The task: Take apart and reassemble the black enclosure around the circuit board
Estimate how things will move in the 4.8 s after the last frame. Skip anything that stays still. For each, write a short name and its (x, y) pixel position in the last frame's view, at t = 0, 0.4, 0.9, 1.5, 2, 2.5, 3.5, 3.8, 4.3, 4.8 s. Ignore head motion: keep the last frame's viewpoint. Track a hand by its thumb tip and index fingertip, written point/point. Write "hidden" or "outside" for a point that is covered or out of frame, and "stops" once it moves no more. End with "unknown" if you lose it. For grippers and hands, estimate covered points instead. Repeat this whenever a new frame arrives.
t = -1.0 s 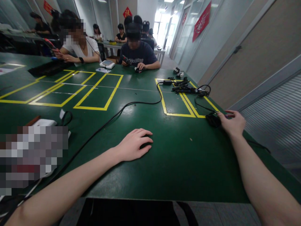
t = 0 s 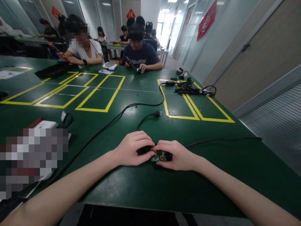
green circuit board with attached black cables: (159, 156) (159, 153) (160, 147) (159, 145) (159, 150) (159, 145) (156, 144) (155, 141) stops
black enclosure top cover: (147, 149) (148, 142) (150, 133) (150, 132) (154, 134) (152, 132) stops
black enclosure bottom shell: (161, 166) (156, 156) stops
left hand: (153, 153)/(154, 150) (155, 165)/(155, 151) (155, 166)/(159, 141) (153, 162)/(157, 138) (150, 158)/(154, 138) (149, 155)/(153, 139) (148, 149)/(151, 140) (146, 145)/(148, 139) (141, 144)/(141, 144) (141, 143)/(141, 143)
right hand: (156, 161)/(151, 153) (156, 157)/(151, 150) (157, 152)/(153, 142) (156, 150)/(153, 138) (157, 153)/(157, 149) (157, 152)/(155, 143) (163, 144)/(166, 146) (161, 142)/(162, 143) (161, 142)/(155, 140) (161, 142)/(156, 141)

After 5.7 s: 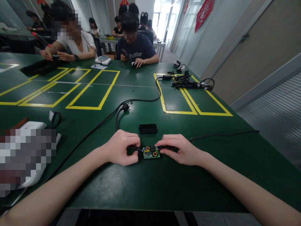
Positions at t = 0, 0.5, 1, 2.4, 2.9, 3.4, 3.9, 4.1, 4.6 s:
green circuit board with attached black cables: (151, 153) (151, 152) (150, 151) (152, 150) (151, 147) (149, 140) (151, 144) stops
black enclosure bottom shell: (151, 157) (151, 157) (151, 157) (152, 154) (151, 150) (150, 144) (151, 147) stops
left hand: (133, 153)/(133, 153) (133, 154)/(133, 153) (135, 154)/(134, 153) (136, 153)/(133, 156) (136, 149)/(133, 151) (135, 144)/(142, 133) (141, 150)/(145, 140) stops
right hand: (158, 152)/(154, 150) (158, 151)/(154, 150) (158, 150)/(157, 151) (164, 156)/(168, 155) (160, 152)/(164, 152) (157, 142)/(152, 133) (157, 137)/(153, 136) (158, 137)/(150, 132) (159, 136)/(155, 132)

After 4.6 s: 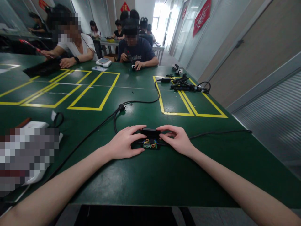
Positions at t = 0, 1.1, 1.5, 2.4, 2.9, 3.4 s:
black enclosure top cover: (150, 133) (152, 142) (150, 142) (152, 144) stops
left hand: (140, 150)/(145, 140) (142, 149)/(143, 143) (140, 149)/(142, 143) (144, 148)/(146, 142) (148, 150)/(148, 142) (149, 148)/(150, 142)
right hand: (157, 137)/(154, 132) (154, 150)/(146, 142) (150, 149)/(145, 140) (150, 152)/(151, 143) stops

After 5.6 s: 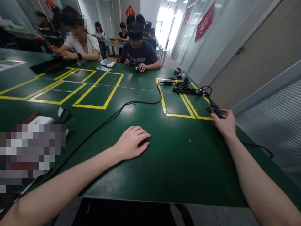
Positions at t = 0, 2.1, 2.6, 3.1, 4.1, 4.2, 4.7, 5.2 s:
green circuit board with attached black cables: hidden hidden (153, 153) (155, 152) (155, 152) (154, 151) (154, 151) (152, 144)
black enclosure top cover: hidden hidden (152, 141) (154, 141) (153, 142) (153, 141) (152, 140) (152, 134)
left hand: (147, 144)/(150, 139) (147, 145)/(148, 143) (152, 157)/(150, 149) (151, 163)/(151, 149) (149, 161)/(151, 150) (149, 160)/(151, 149) (149, 164)/(154, 143) (147, 153)/(152, 139)

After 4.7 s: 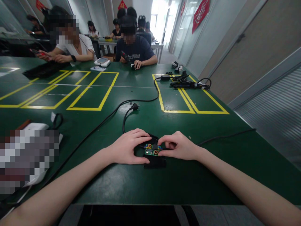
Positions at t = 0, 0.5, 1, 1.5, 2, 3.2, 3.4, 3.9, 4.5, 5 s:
green circuit board with attached black cables: (152, 150) (150, 143) (150, 139) (153, 149) (151, 143) stops
black enclosure top cover: (150, 139) (150, 133) (150, 130) (150, 130) (150, 130) (150, 130) (150, 130) (151, 132) (152, 132) (153, 134)
black enclosure bottom shell: (155, 163) (155, 163) (155, 163) (155, 163) (151, 147) stops
left hand: (148, 164)/(152, 142) (146, 153)/(151, 138) (144, 145)/(148, 135) (139, 150)/(141, 150) (139, 145)/(141, 145) (141, 146)/(139, 149) (142, 144)/(140, 146) (144, 151)/(146, 139) (143, 150)/(146, 138) (143, 151)/(142, 139)
right hand: (156, 156)/(157, 150) (153, 147)/(154, 142) (154, 141)/(154, 139) (156, 153)/(157, 148) (157, 146)/(156, 142) (160, 144)/(163, 149) (162, 142)/(160, 143) (157, 137)/(155, 134) (157, 138)/(155, 133) (158, 140)/(157, 136)

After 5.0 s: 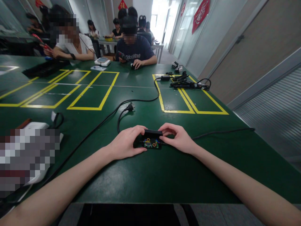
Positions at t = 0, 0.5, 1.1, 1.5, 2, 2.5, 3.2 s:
black enclosure top cover: (153, 134) (153, 134) (152, 139) (152, 140) (152, 141) (153, 143) (158, 145)
black enclosure bottom shell: (152, 148) (152, 148) (152, 146) (152, 145) (152, 145) (153, 148) (158, 150)
left hand: (143, 151)/(142, 139) (143, 151)/(145, 135) (144, 148)/(145, 142) (146, 146)/(150, 138) (149, 148)/(146, 142) (151, 151)/(150, 141) (152, 150)/(152, 143)
right hand: (158, 140)/(157, 135) (158, 139)/(157, 136) (157, 152)/(154, 141) (156, 145)/(150, 139) (153, 147)/(149, 142) (152, 151)/(152, 145) (154, 157)/(154, 145)

